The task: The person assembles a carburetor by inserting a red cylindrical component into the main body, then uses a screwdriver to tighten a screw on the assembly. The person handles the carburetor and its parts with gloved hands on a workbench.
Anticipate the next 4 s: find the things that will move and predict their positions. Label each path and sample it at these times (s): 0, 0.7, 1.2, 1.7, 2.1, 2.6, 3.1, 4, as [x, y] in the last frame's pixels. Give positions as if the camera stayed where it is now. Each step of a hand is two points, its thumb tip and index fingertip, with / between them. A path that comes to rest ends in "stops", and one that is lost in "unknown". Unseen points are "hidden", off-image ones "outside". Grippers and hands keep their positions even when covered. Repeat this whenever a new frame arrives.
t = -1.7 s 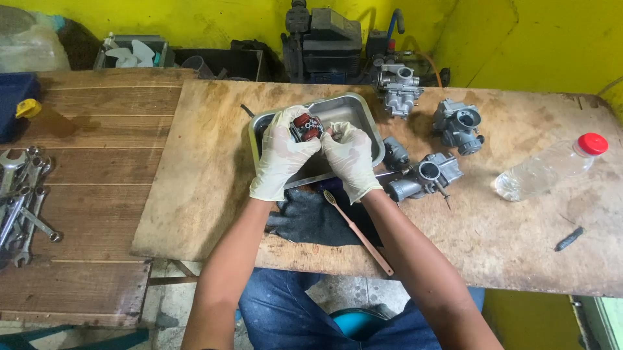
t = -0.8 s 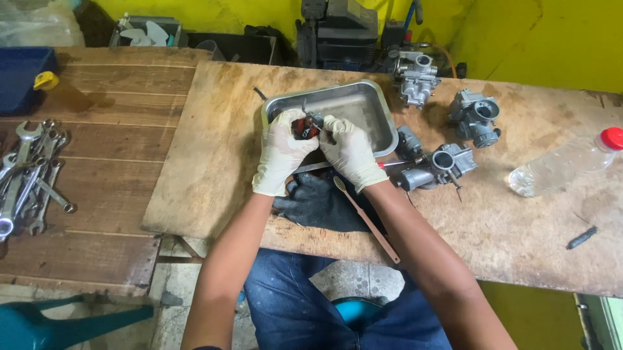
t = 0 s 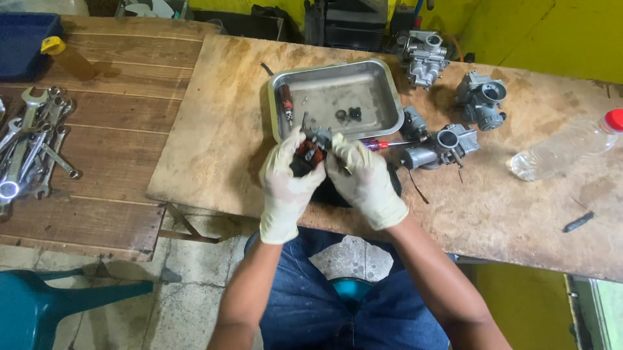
grey metal carburetor body: [315, 144] [319, 176] [324, 174] [328, 174] [329, 173] [328, 173] [329, 174] [322, 177]
red twin-lobed carburetor float: [310, 154] [319, 190] [323, 188] [328, 189] [328, 188] [327, 189] [327, 190] [309, 199]
small metal float hinge pin: [326, 142] [329, 182] [331, 183] [334, 184] [334, 183] [335, 183] [336, 184] hidden
left hand: [319, 160]/[301, 136] [330, 192]/[309, 178] [333, 191]/[313, 171] [335, 194]/[323, 174] [338, 192]/[321, 170] [336, 195]/[325, 175] [336, 193]/[321, 176] [319, 204]/[298, 188]
right hand: [336, 157]/[337, 154] [341, 188]/[345, 190] stops

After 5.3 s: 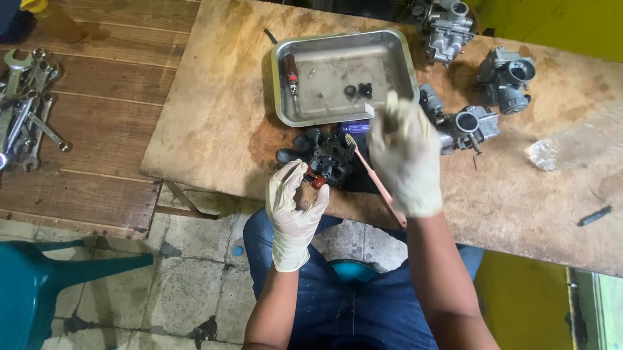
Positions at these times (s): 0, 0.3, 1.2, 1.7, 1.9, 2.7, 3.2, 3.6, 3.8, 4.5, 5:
red twin-lobed carburetor float: [313, 179] [311, 177] [308, 181] [308, 179] [316, 181] [356, 205] [374, 231] [370, 235] [365, 231] [368, 235] [399, 252]
left hand: [325, 184]/[304, 165] [321, 183]/[299, 163] [320, 186]/[300, 167] [320, 185]/[299, 164] [329, 188]/[307, 165] [371, 219]/[350, 189] [390, 249]/[369, 212] [377, 249]/[362, 212] [364, 243]/[358, 210] [365, 241]/[367, 211] [404, 263]/[400, 236]
right hand: [384, 116]/[383, 119] [361, 121]/[364, 110] [332, 177]/[336, 168] [339, 172]/[344, 165] [343, 175]/[349, 165] [360, 197]/[371, 179] [377, 209]/[385, 194] [381, 226]/[393, 216] [388, 226]/[399, 219] [382, 232]/[393, 225] [407, 251]/[421, 253]

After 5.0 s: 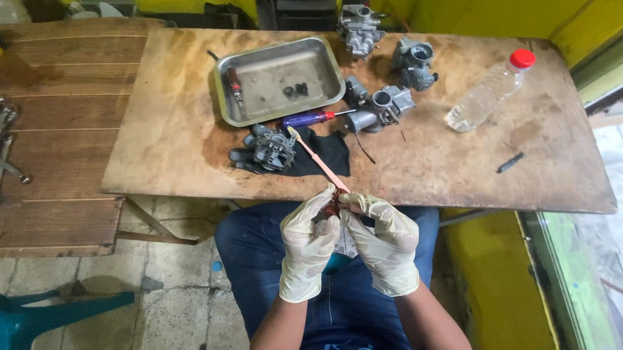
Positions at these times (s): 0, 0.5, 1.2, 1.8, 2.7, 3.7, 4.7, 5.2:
red twin-lobed carburetor float: [332, 205] [342, 204] [298, 18] outside outside outside outside outside
left hand: [337, 213]/[331, 191] [353, 205]/[350, 180] [289, 19]/outside outside outside outside outside outside
right hand: [341, 205]/[349, 201] [360, 196]/[365, 200] outside outside outside outside outside outside

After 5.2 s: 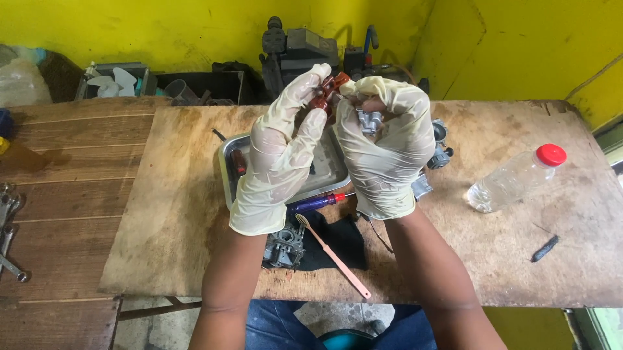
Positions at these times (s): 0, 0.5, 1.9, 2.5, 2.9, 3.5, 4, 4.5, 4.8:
red twin-lobed carburetor float: [329, 92] [333, 94] [336, 101] [331, 95] [326, 92] [317, 92] [327, 96] [333, 95] [333, 97]
left hand: [321, 110]/[318, 70] [326, 113]/[327, 75] [333, 120]/[338, 85] [329, 115]/[329, 82] [327, 114]/[324, 83] [330, 111]/[329, 85] [345, 114]/[325, 69] [340, 117]/[323, 69] [338, 117]/[321, 72]
right hand: [349, 94]/[370, 105] [352, 92]/[370, 107] [364, 99]/[369, 108] [361, 92]/[368, 94] [370, 99]/[357, 85] [336, 99]/[337, 84] [333, 94]/[338, 82] [345, 91]/[347, 81] [341, 93]/[345, 85]

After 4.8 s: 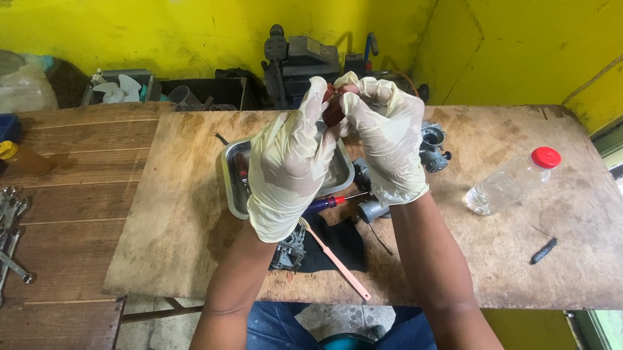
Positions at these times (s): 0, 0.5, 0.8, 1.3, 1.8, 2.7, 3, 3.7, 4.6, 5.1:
red twin-lobed carburetor float: [332, 103] [335, 105] [334, 105] [338, 113] [336, 111] [336, 113] [341, 125] [336, 130] stops
left hand: [337, 122]/[320, 80] [350, 117]/[326, 90] [337, 117]/[318, 86] [341, 128]/[325, 91] [337, 127]/[320, 88] [341, 130]/[315, 92] [347, 144]/[324, 97] [342, 159]/[317, 103] stops
right hand: [340, 99]/[344, 92] [330, 96]/[340, 86] [343, 102]/[344, 92] [343, 93]/[344, 95] [352, 99]/[349, 95] [355, 91]/[346, 92] [354, 107]/[351, 113] [350, 118]/[354, 114] [361, 122]/[359, 113] [360, 123]/[366, 111]

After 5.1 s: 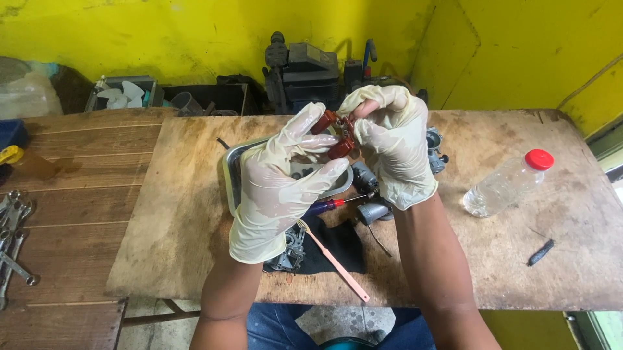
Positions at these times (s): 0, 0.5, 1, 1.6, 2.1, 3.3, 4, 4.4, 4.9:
red twin-lobed carburetor float: [334, 134] [329, 132] [324, 130] [325, 129] [325, 128] [328, 133] [321, 132] stops
left hand: [342, 160]/[317, 107] [339, 160]/[311, 105] [335, 157]/[302, 103] [337, 156]/[306, 102] [338, 154]/[305, 104] [340, 158]/[311, 107] [335, 155]/[301, 105] [331, 151]/[298, 103] [331, 151]/[299, 105]
right hand: [356, 125]/[362, 113] [352, 120]/[368, 112] [344, 119]/[365, 112] [344, 121]/[365, 112] [345, 122]/[367, 113] [347, 114]/[372, 111] [342, 117]/[363, 115] [340, 114]/[361, 116] [338, 114]/[360, 114]

